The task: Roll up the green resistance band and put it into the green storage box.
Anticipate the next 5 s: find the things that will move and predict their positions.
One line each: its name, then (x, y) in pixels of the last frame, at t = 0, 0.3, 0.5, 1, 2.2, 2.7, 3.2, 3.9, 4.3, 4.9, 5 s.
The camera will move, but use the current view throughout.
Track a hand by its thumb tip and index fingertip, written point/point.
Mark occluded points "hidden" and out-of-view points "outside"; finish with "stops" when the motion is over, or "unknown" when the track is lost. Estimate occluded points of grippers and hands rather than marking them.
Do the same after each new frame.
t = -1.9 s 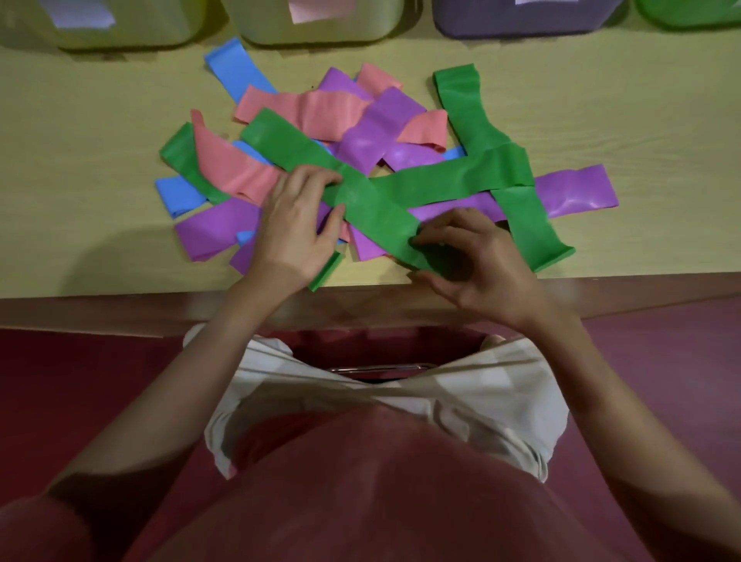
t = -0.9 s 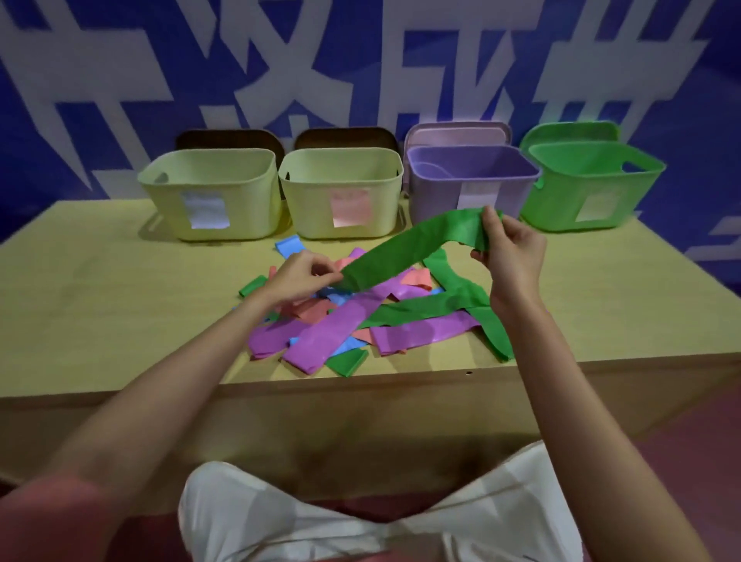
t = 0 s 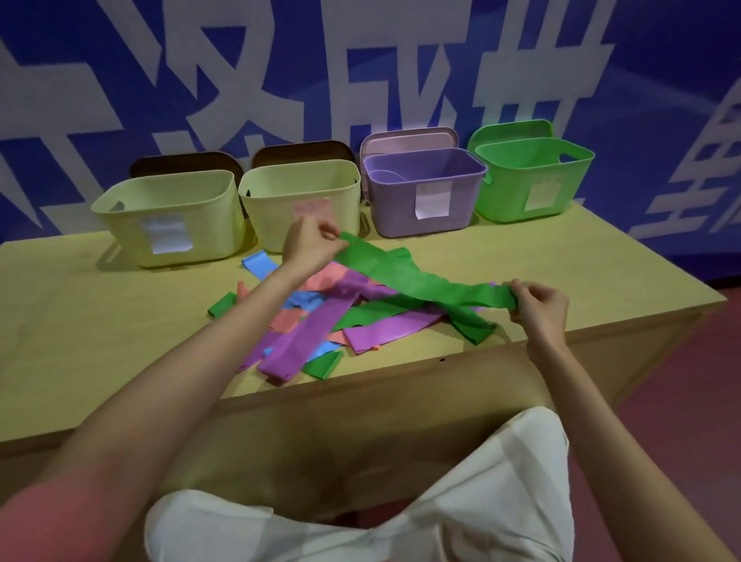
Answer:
green resistance band: (423, 284) (475, 242) (499, 237) (515, 272) (521, 275) (522, 273) (520, 271) (518, 268) (517, 267) (472, 285) (465, 283)
left hand: (344, 244)/(339, 240) (443, 182)/(445, 182) (492, 166)/(492, 167) (512, 247)/(517, 223) (522, 329)/(516, 333) (536, 339)/(531, 311) (529, 336)/(526, 304) (532, 312)/(524, 306) (517, 291)/(516, 293) (454, 268)/(459, 264) (449, 270)/(456, 264)
right hand: (514, 282)/(504, 293) (535, 271)/(526, 262) (548, 271)/(538, 266) (522, 313)/(525, 308) (549, 324)/(544, 326) (548, 340)/(543, 323) (547, 337)/(538, 321) (546, 324)/(538, 309) (530, 303)/(528, 296) (473, 272)/(471, 263) (470, 273)/(469, 262)

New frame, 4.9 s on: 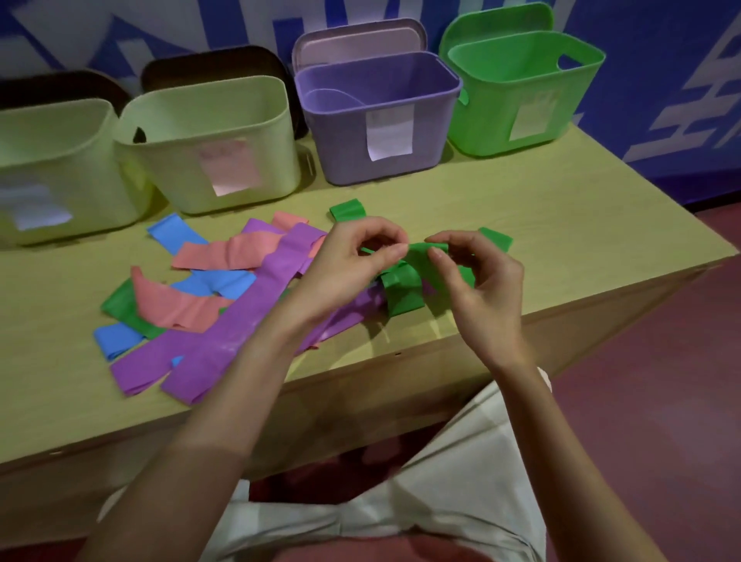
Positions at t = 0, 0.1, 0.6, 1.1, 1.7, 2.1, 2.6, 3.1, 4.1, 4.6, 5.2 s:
green resistance band: (431, 269) (421, 265) (429, 263) (428, 258) (403, 248) (394, 263) (389, 274) (383, 278) (376, 274) (376, 277) (372, 270)
left hand: (407, 246)/(412, 243) (401, 248)/(408, 244) (407, 240)/(418, 241) (411, 239)/(417, 230) (379, 214)/(392, 215) (364, 209)/(375, 221) (362, 221)/(361, 207) (348, 221)/(350, 209) (341, 221)/(353, 234) (351, 244)/(352, 234) (343, 237)/(357, 241)
right hand: (431, 252)/(429, 241) (427, 255)/(425, 240) (433, 252)/(434, 235) (433, 243)/(438, 232) (409, 227)/(415, 215) (397, 224)/(403, 218) (383, 227)/(384, 208) (370, 230)/(372, 210) (367, 235)/(365, 215) (365, 239)/(370, 233) (367, 241)/(371, 226)

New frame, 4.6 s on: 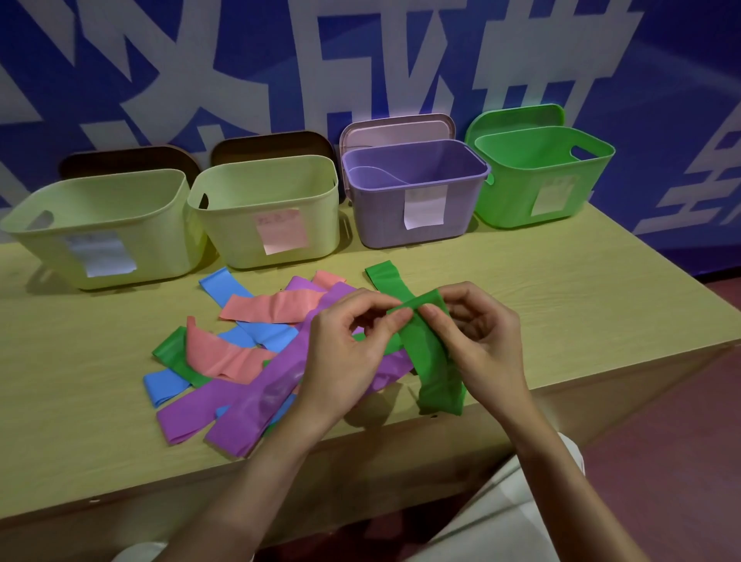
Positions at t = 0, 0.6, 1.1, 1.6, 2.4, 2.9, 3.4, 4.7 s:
green resistance band: (428, 343) (426, 337) (417, 336) (416, 340) (416, 341) (414, 341) (409, 337) (403, 341)
left hand: (405, 311)/(407, 303) (401, 306)/(411, 309) (390, 303)/(405, 302) (401, 322)/(404, 319) (399, 322)/(403, 317) (391, 310)/(379, 350) (384, 314)/(395, 319) (386, 329)/(387, 317)
right hand: (421, 309)/(424, 303) (422, 310)/(426, 297) (419, 313)/(418, 293) (412, 318)/(412, 306) (417, 319)/(415, 306) (416, 323)/(413, 308) (411, 324)/(407, 297) (400, 326)/(399, 313)

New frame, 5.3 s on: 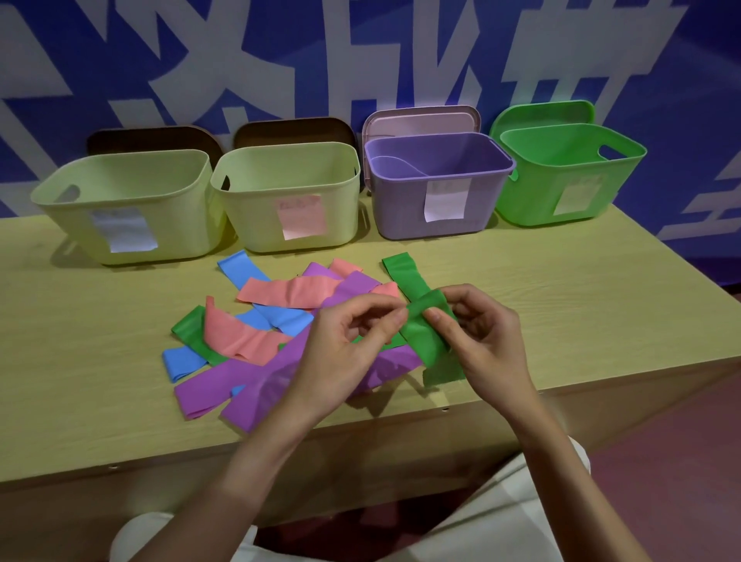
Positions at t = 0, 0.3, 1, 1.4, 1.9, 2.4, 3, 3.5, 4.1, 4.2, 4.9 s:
green resistance band: (425, 328) (418, 320) (433, 329) (433, 329) (430, 324) (434, 335) (433, 346) (431, 343) (434, 344) (433, 343) (422, 337)
left hand: (408, 313)/(412, 304) (394, 304)/(405, 291) (411, 316)/(418, 308) (407, 303)/(416, 336) (402, 303)/(414, 305) (407, 308)/(422, 311) (405, 315)/(401, 347) (405, 328)/(413, 317) (410, 329)/(423, 328) (414, 339)/(422, 326) (400, 324)/(400, 354)
right hand: (423, 310)/(425, 302) (422, 317)/(422, 290) (432, 317)/(432, 306) (433, 313)/(435, 304) (432, 311)/(434, 289) (431, 317)/(436, 300) (436, 327)/(431, 305) (429, 328)/(432, 309) (431, 333)/(435, 315) (428, 332)/(434, 315) (422, 335)/(428, 318)

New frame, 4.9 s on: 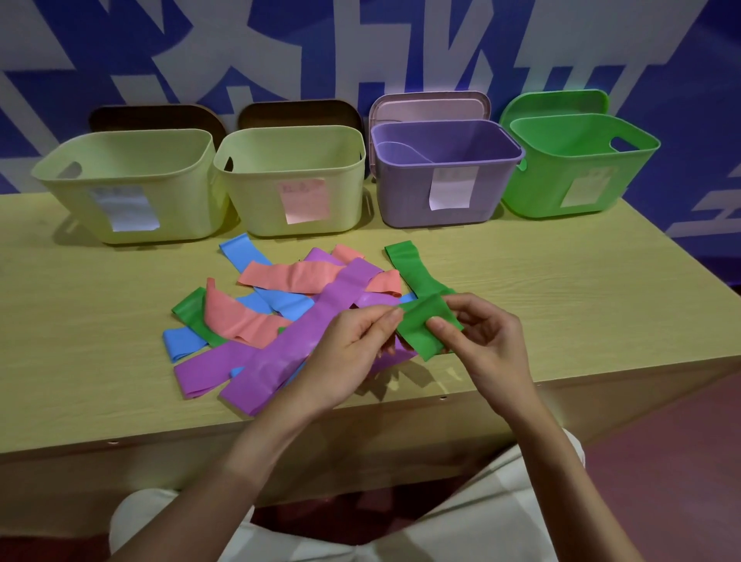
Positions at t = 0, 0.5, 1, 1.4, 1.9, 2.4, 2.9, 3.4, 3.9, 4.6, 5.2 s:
green resistance band: (423, 324) (421, 317) (418, 319) (417, 321) (428, 284) (423, 227) (449, 187) (526, 130) (577, 102) (585, 178) (595, 184)
left hand: (401, 310)/(399, 341) (397, 316)/(412, 312) (399, 312)/(410, 335) (403, 308)/(386, 337) (411, 291)/(410, 269) (412, 230)/(410, 216) (446, 170)/(445, 167) (522, 138)/(510, 126) (578, 114)/(566, 111) (585, 175)/(581, 172) (591, 184)/(589, 183)
right hand: (423, 323)/(430, 305) (424, 328)/(427, 296) (423, 325)/(429, 302) (429, 327)/(417, 297) (437, 294)/(430, 296) (427, 237)/(421, 232) (453, 191)/(447, 200) (532, 123)/(531, 127) (637, 92)/(625, 100) (655, 141)/(645, 136) (656, 139)/(645, 134)

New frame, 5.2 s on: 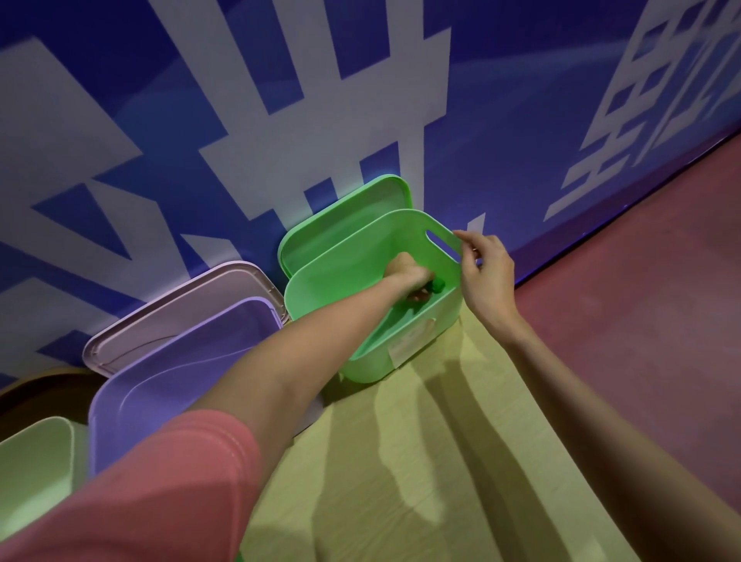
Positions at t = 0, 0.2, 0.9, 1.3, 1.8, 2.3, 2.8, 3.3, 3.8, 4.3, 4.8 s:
left hand: (431, 279)/(426, 286) (430, 275)/(420, 285) (238, 474)/(251, 464) outside outside outside outside outside outside outside outside
right hand: (468, 242)/(455, 230) (468, 241)/(455, 231) (315, 459)/(322, 423) outside outside outside outside outside outside outside outside

